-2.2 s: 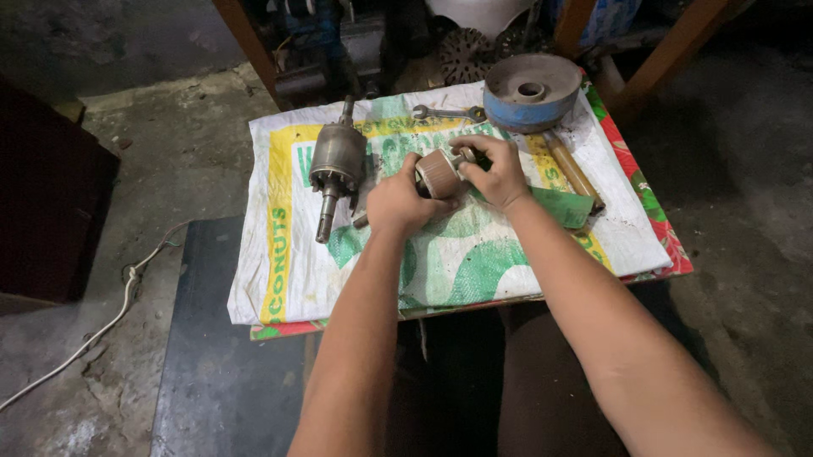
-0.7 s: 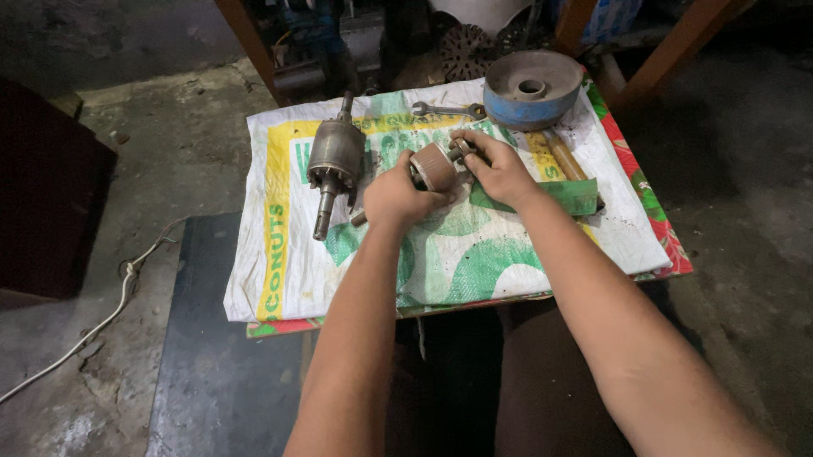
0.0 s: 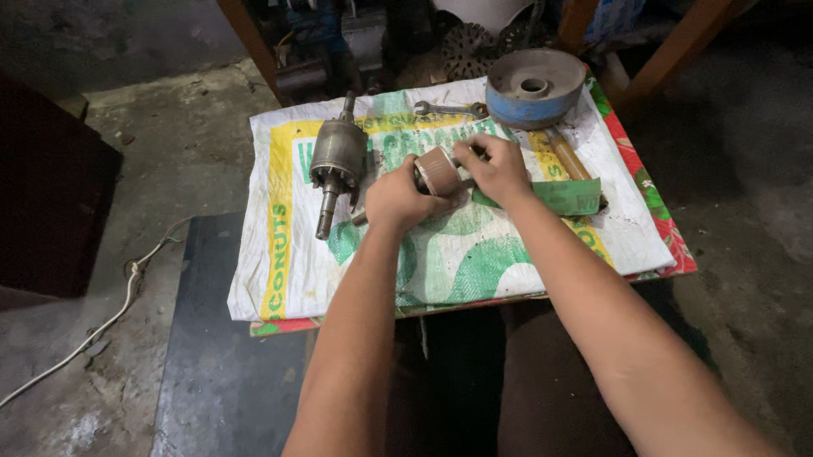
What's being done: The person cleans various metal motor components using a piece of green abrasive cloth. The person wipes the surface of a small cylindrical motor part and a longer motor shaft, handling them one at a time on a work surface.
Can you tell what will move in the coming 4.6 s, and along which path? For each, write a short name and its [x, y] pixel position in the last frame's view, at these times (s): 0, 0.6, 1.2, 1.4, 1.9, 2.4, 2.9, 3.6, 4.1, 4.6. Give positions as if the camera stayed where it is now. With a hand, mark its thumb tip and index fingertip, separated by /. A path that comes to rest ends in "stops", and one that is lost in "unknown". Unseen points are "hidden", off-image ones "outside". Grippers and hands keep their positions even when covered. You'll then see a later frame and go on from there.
small brown motor rotor with blue-marked shaft: [437, 171] [438, 171] [436, 168] [432, 156] [449, 165] [434, 169] [437, 168] [438, 175] [438, 171] [434, 169]
green abrasive cloth strip: [549, 197] [549, 197] [549, 197] [549, 197] [549, 197] [549, 197] [519, 176] [477, 193] [487, 174] [501, 162]
left hand: [455, 209]/[414, 164] [455, 209]/[412, 166] [446, 195]/[420, 143] [447, 169]/[406, 157] [425, 190]/[456, 161] [442, 199]/[414, 155] [450, 200]/[423, 166] stops
right hand: [457, 148]/[461, 147] [472, 164]/[467, 132] [464, 155]/[468, 131] [487, 145]/[486, 132] [512, 137]/[509, 128] [515, 156]/[510, 129] [503, 137]/[513, 110] [460, 168]/[462, 158] [472, 171]/[464, 146] [483, 173]/[498, 157]

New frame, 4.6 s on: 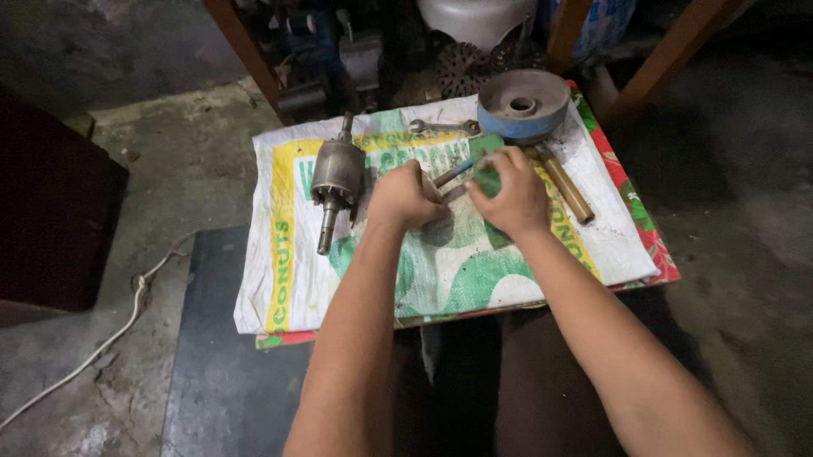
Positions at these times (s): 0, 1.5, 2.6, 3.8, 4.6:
green abrasive cloth strip: [488, 182] [475, 201] [485, 236] [496, 198] [486, 219]
right hand: [475, 190]/[488, 174] [470, 186]/[498, 175] [495, 172]/[506, 147] [506, 151]/[518, 148] [475, 166]/[482, 161]

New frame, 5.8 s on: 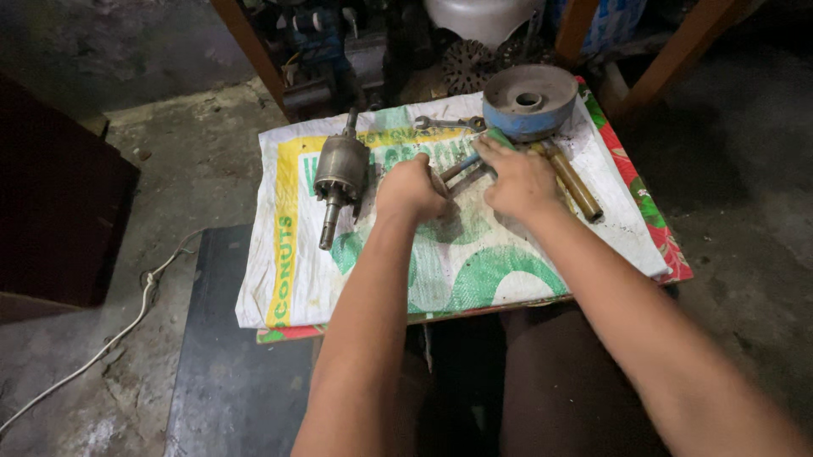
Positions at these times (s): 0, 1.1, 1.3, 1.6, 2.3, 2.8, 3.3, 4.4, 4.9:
green abrasive cloth strip: [498, 142] [492, 178] [480, 178] [493, 172] [478, 174] [484, 167] [468, 170] [489, 163] [490, 163]
left hand: [446, 210]/[426, 179] [447, 208]/[424, 179] [447, 210]/[424, 179] [448, 210]/[423, 179] [448, 196]/[438, 171] [453, 208]/[426, 196] [454, 204]/[430, 197] [456, 203]/[432, 195] [454, 202]/[428, 191]
right hand: [500, 192]/[478, 141] [486, 196]/[479, 152] [480, 206]/[462, 166] [482, 190]/[478, 139] [472, 197]/[470, 153] [477, 191]/[473, 141] [474, 206]/[454, 160] [483, 190]/[478, 141] [486, 187]/[483, 152]

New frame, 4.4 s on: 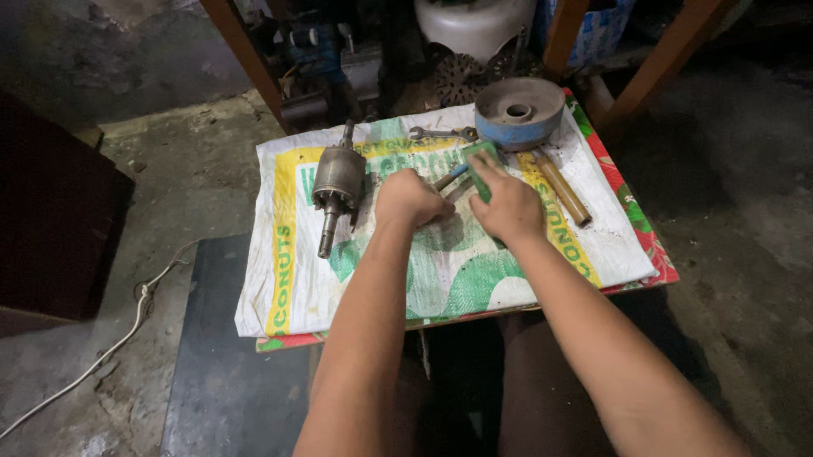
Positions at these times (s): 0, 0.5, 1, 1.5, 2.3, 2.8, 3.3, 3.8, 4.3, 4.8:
green abrasive cloth strip: [479, 173] [480, 173] [476, 173] [460, 171] [458, 186] [447, 176] [481, 175] [484, 180] [476, 171] [470, 172]
left hand: [448, 212]/[424, 204] [447, 211]/[420, 201] [448, 211]/[418, 200] [444, 212]/[418, 198] [445, 214]/[422, 203] [445, 212]/[418, 198] [441, 216]/[422, 202] [455, 223]/[422, 180] [445, 222]/[412, 194] [440, 222]/[410, 193]
right hand: [474, 199]/[469, 152] [477, 197]/[473, 162] [472, 200]/[466, 158] [466, 214]/[448, 171] [475, 219]/[451, 186] [466, 225]/[438, 179] [486, 204]/[471, 158] [480, 204]/[474, 161] [478, 212]/[466, 160] [486, 219]/[461, 174]

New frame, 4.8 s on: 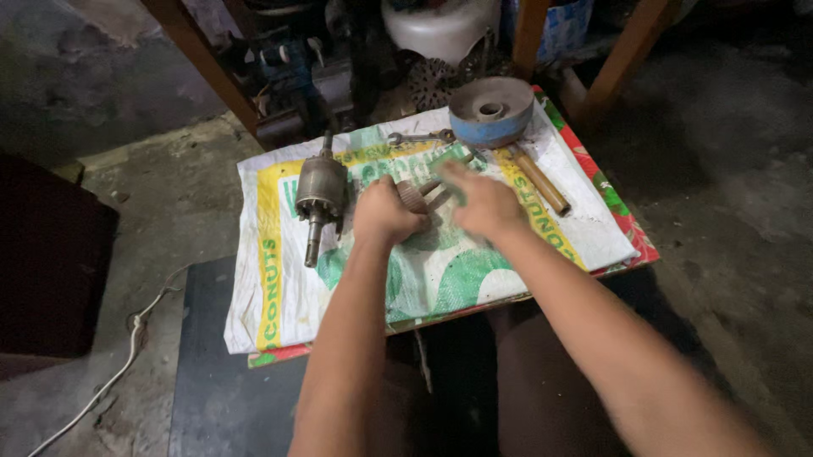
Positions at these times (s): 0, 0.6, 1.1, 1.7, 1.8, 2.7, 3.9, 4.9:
green abrasive cloth strip: [450, 169] [457, 172] [440, 172] [463, 160] [449, 164] [506, 169] [456, 171] [433, 179]
left hand: [424, 221]/[393, 194] [429, 223]/[395, 194] [427, 221]/[399, 192] [429, 221]/[398, 194] [432, 218]/[399, 195] [431, 223]/[398, 198] [430, 202]/[389, 165] [435, 218]/[408, 189]
right hand: [469, 214]/[442, 172] [467, 199]/[440, 159] [449, 213]/[426, 165] [467, 198]/[459, 150] [454, 207]/[433, 157] [504, 178]/[495, 144] [463, 198]/[448, 163] [458, 217]/[426, 181]

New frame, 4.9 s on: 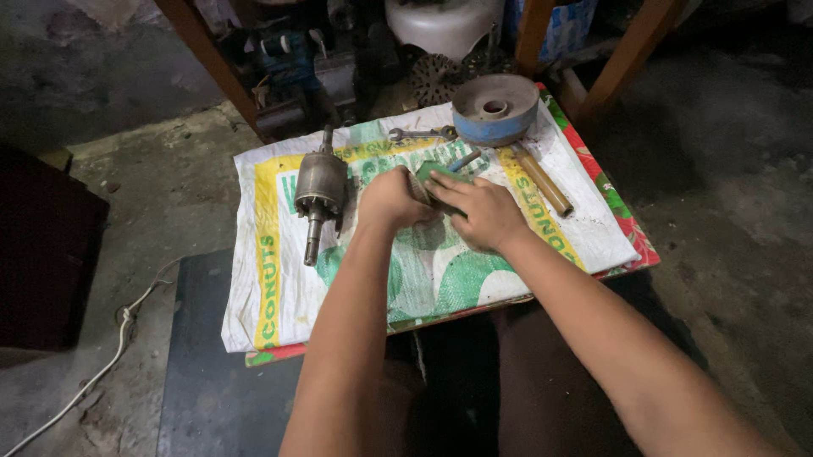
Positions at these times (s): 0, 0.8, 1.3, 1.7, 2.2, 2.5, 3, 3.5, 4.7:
green abrasive cloth strip: [433, 179] [466, 168] [452, 165] [464, 175] [461, 178] [462, 172] [471, 177] [462, 168] [429, 171]
right hand: [457, 218]/[426, 181] [467, 195]/[460, 154] [459, 199]/[444, 167] [464, 204]/[455, 163] [465, 208]/[453, 168] [466, 204]/[457, 167] [474, 211]/[466, 171] [463, 198]/[453, 155] [444, 212]/[419, 175]

